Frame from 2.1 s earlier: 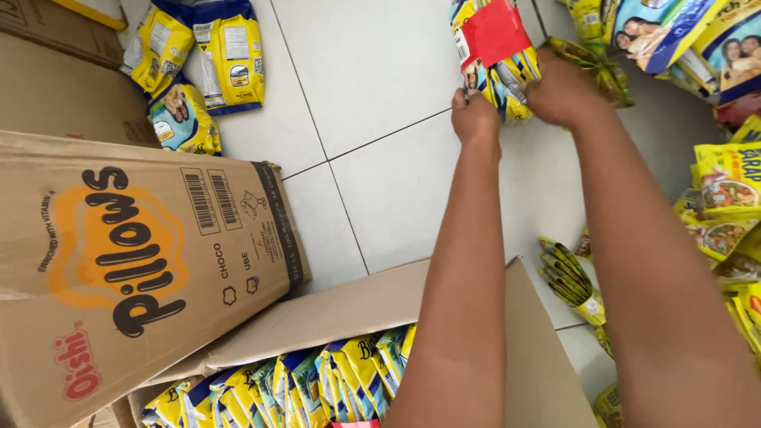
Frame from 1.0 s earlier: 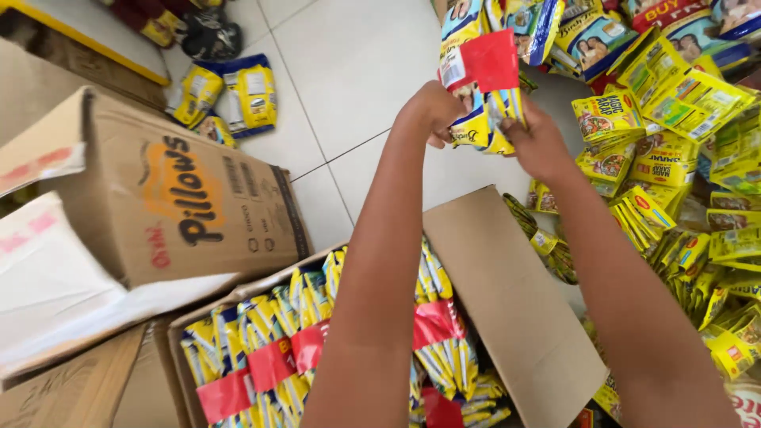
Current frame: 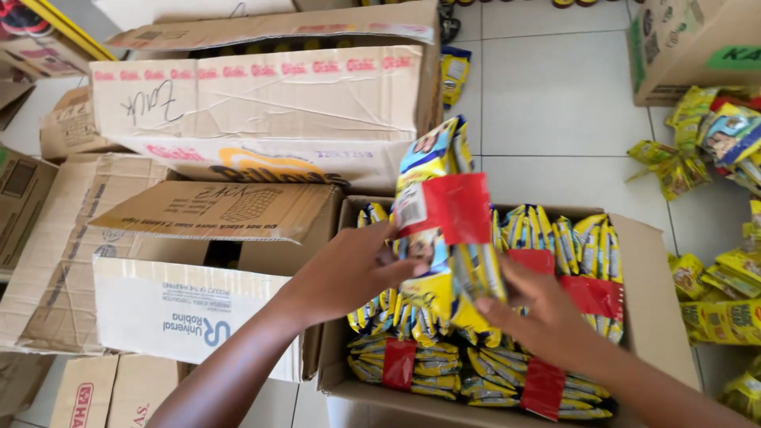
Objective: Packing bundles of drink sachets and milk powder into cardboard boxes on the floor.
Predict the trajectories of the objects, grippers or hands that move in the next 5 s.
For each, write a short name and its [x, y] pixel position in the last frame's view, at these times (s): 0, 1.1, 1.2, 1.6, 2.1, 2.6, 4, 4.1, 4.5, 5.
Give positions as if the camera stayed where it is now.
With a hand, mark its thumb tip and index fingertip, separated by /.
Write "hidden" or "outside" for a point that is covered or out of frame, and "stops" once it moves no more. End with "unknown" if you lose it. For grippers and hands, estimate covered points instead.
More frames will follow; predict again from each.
yellow milk sachet bundle with red tape: [448, 226] [398, 393] [400, 391] [391, 389] [391, 389] [404, 377] hidden hidden hidden hidden
yellow milk sachet bundle with loose red tape and white label: outside outside outside outside outside outside outside outside [760, 175] [743, 177]
left hand: [422, 268]/[414, 245] outside outside outside [352, 400]/[361, 349] [385, 397]/[386, 329] [751, 163]/[746, 172] [736, 174]/[729, 181] [734, 188]/[730, 191] [713, 191]/[717, 205]
right hand: [481, 304]/[477, 246] [468, 383]/[416, 355] [468, 384]/[417, 356] [452, 377]/[415, 351] outside/[434, 358] [475, 400]/[446, 348] outside outside [754, 192]/outside [731, 200]/outside

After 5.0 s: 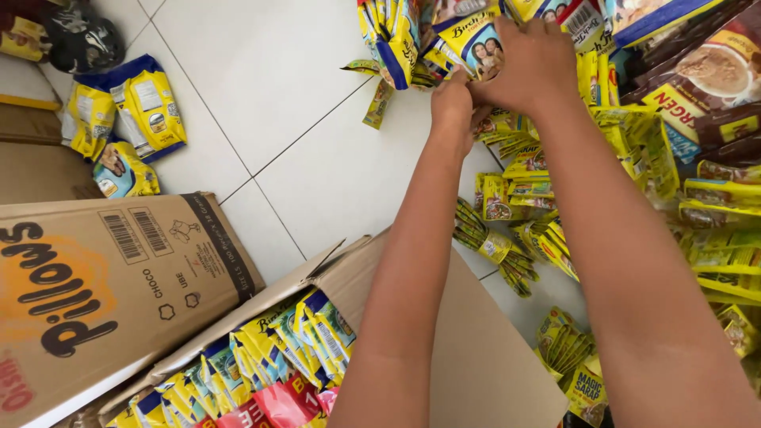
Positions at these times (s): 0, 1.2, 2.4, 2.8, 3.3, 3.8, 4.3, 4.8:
yellow milk sachet bundle with loose red tape and white label: [471, 36] [417, 165] outside outside outside outside outside outside
left hand: [459, 66]/[476, 76] [361, 185]/[337, 188] outside outside outside outside outside outside
right hand: [471, 83]/[502, 17] [484, 195]/[461, 119] outside outside outside outside/[264, 408] outside outside

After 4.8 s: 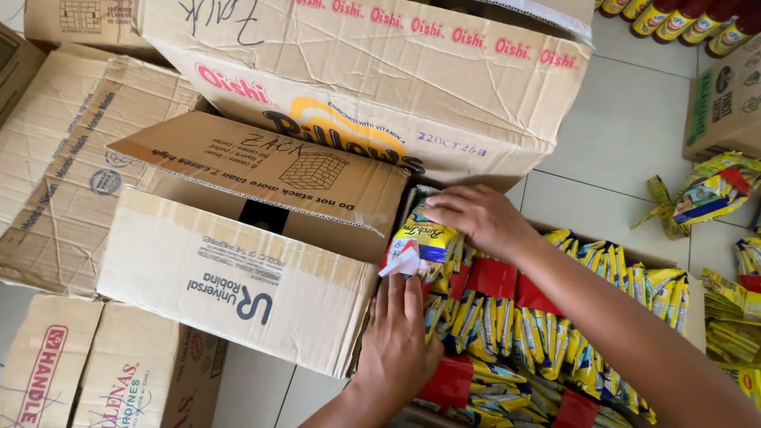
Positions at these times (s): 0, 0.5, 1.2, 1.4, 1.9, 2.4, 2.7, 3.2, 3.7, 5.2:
yellow milk sachet bundle with loose red tape and white label: [426, 252] [419, 271] [412, 262] [404, 265] [398, 264] [394, 252] [403, 249] [425, 259] [372, 237] [372, 237]
yellow milk sachet bundle with red tape: [718, 190] [718, 190] [718, 190] [718, 190] [718, 190] [718, 190] [718, 190] [718, 190] [718, 190] [716, 261]
left hand: [431, 337]/[409, 276] [424, 336]/[394, 270] [410, 322]/[392, 260] [406, 316]/[397, 258] [434, 315]/[403, 264] [450, 313]/[411, 253] [474, 330]/[434, 258] [493, 306]/[467, 246] outside/[733, 183] [710, 251]/[697, 255]
right hand: [455, 218]/[427, 212] [462, 217]/[434, 221] [445, 212]/[424, 209] [428, 210]/[422, 202] [431, 246]/[418, 213] [422, 260]/[417, 225] [441, 263]/[438, 225] [545, 267]/[537, 226] outside [758, 274]/[754, 267]

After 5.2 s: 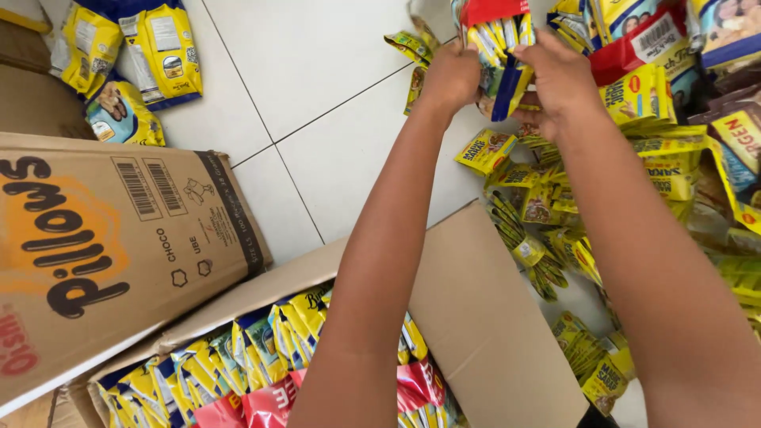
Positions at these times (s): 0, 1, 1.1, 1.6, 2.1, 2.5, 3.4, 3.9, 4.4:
yellow milk sachet bundle with red tape: [498, 42] [475, 200] [453, 288] outside outside outside outside outside outside
left hand: [475, 46]/[477, 54] [380, 315]/[394, 311] outside outside outside outside outside outside outside
right hand: [518, 51]/[519, 31] [600, 192]/[566, 143] [584, 247]/[538, 202] outside outside outside outside outside outside

